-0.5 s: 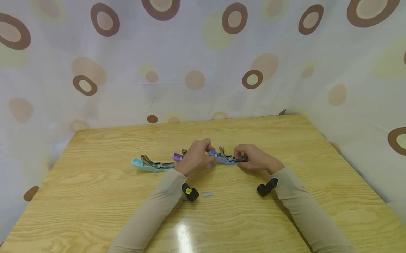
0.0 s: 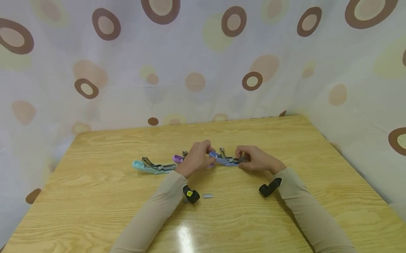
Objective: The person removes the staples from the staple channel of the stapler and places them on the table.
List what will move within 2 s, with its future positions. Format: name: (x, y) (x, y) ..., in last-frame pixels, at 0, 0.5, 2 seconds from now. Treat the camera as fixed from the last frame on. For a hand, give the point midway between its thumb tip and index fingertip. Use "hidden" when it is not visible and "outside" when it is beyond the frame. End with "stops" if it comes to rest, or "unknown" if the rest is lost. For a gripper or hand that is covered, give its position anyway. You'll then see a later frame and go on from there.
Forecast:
left hand: (217, 156) (218, 156) (216, 146)

